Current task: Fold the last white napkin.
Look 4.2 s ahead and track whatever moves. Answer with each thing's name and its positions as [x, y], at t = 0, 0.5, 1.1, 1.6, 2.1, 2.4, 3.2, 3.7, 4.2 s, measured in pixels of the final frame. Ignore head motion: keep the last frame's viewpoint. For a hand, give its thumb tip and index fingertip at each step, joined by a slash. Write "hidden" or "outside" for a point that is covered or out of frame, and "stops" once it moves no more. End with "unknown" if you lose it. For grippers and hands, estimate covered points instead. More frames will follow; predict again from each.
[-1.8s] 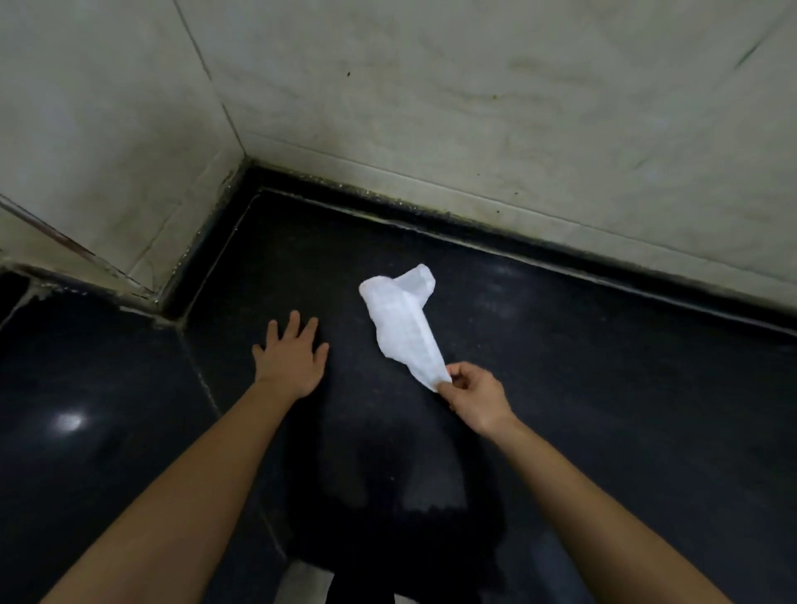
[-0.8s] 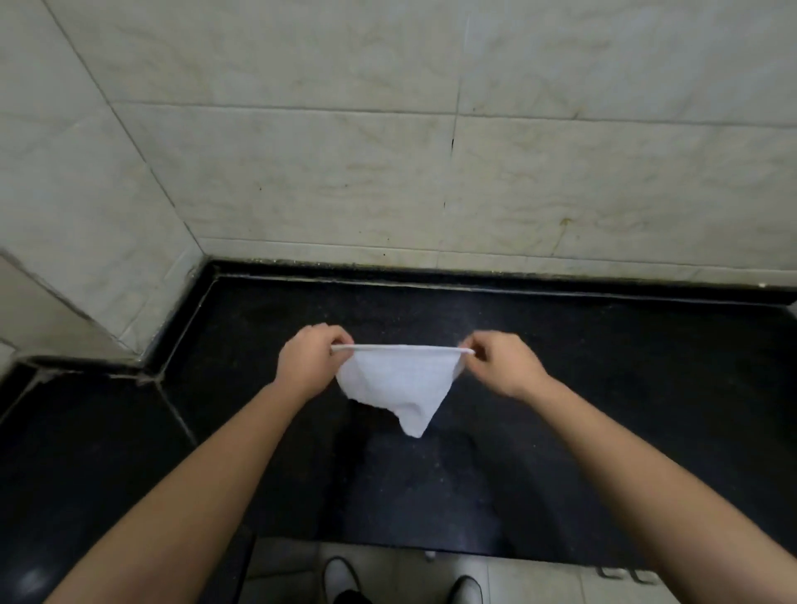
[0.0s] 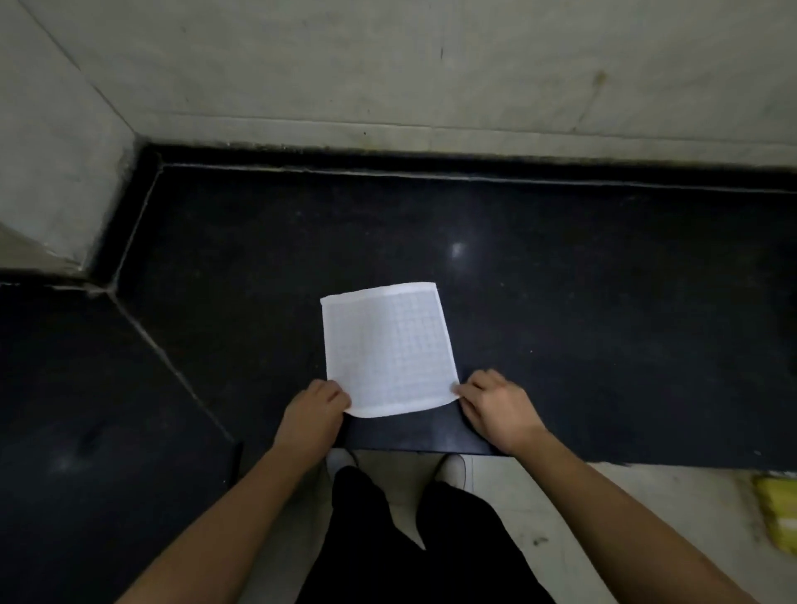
white cloth napkin: [387, 350] [383, 339] [383, 323] [374, 322] [378, 323] [385, 323] [385, 336] [384, 338] [366, 342]
left hand: [329, 419]/[337, 417] [325, 373]/[322, 362] [322, 305]/[318, 299] [353, 333]/[342, 302] [353, 334]/[341, 300] [352, 334]/[339, 302] [351, 306]/[335, 294] [406, 300]/[427, 258] [355, 317]/[364, 309]
right hand: [466, 408]/[458, 394] [450, 364]/[446, 356] [437, 291]/[436, 292] [385, 321]/[392, 290] [402, 322]/[413, 290] [425, 321]/[448, 297] [436, 327]/[445, 320] [443, 320]/[445, 292] [385, 353]/[390, 342]

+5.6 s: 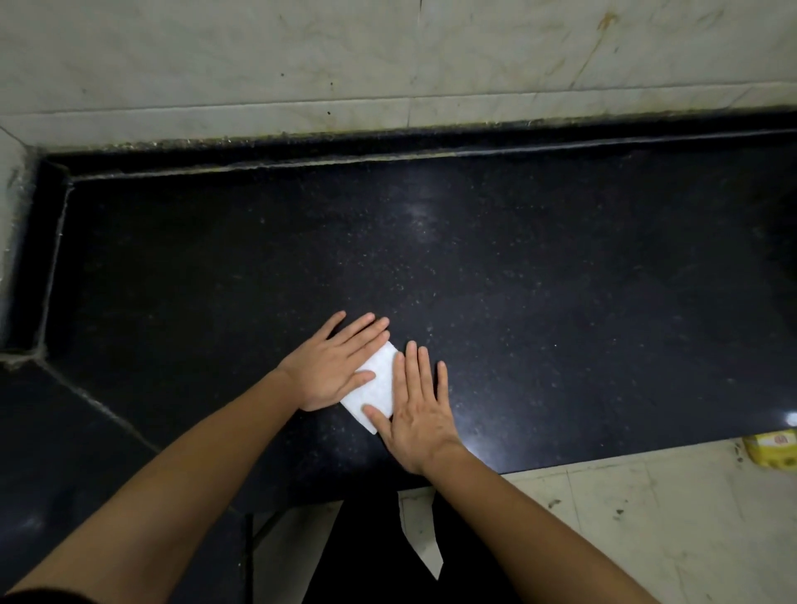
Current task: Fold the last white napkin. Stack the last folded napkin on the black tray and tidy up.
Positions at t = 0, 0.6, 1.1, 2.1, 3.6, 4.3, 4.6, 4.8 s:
white cloth napkin: [375, 389] [356, 388] [334, 337] [679, 387] outside outside outside outside
left hand: [370, 370]/[382, 329] [325, 357]/[336, 331] [312, 344]/[305, 345] [653, 392]/[661, 319] outside outside outside outside
right hand: [370, 402]/[404, 355] [372, 359]/[374, 328] [365, 342]/[358, 339] [742, 422]/[740, 372] outside outside outside outside

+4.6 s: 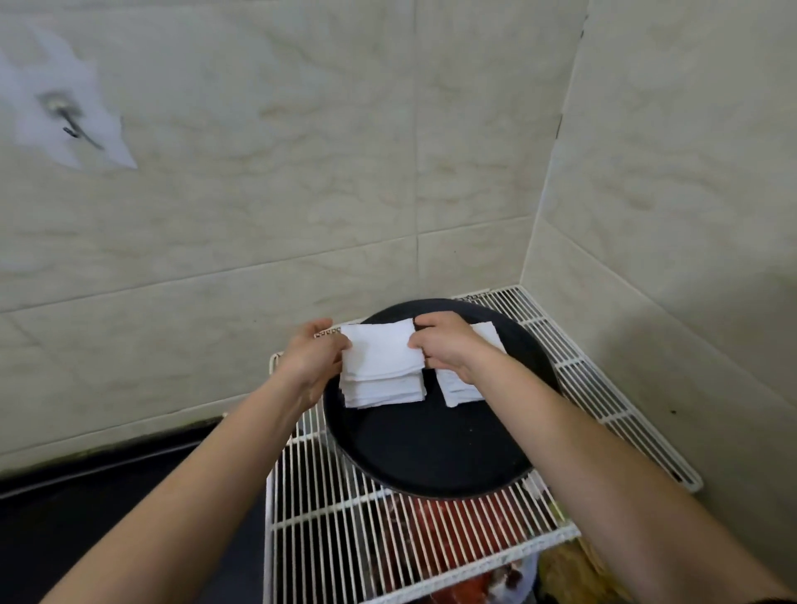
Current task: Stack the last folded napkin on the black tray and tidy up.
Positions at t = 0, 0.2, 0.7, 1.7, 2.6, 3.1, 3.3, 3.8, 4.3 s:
white cloth napkin: [380, 349] [379, 352] [374, 351] [380, 360] [391, 357] [407, 365] [407, 365] [393, 360] [395, 356]
stack of folded white napkins: [384, 390] [384, 390] [384, 390] [383, 389] [394, 386] [402, 385] [402, 385] [393, 382] [396, 381]
left hand: [346, 347]/[335, 324] [345, 354]/[334, 328] [340, 357]/[331, 335] [348, 360]/[350, 363] [364, 364]/[366, 348] [463, 299]/[455, 315] [478, 299]/[464, 315] [453, 303]/[440, 331] [367, 338]/[349, 319]
right hand: [418, 345]/[416, 337] [413, 348]/[417, 330] [418, 356]/[418, 349] [404, 393]/[410, 371] [491, 357]/[496, 334] [476, 388]/[453, 403] [467, 384]/[444, 395] [461, 396]/[440, 412] [498, 348]/[519, 327]

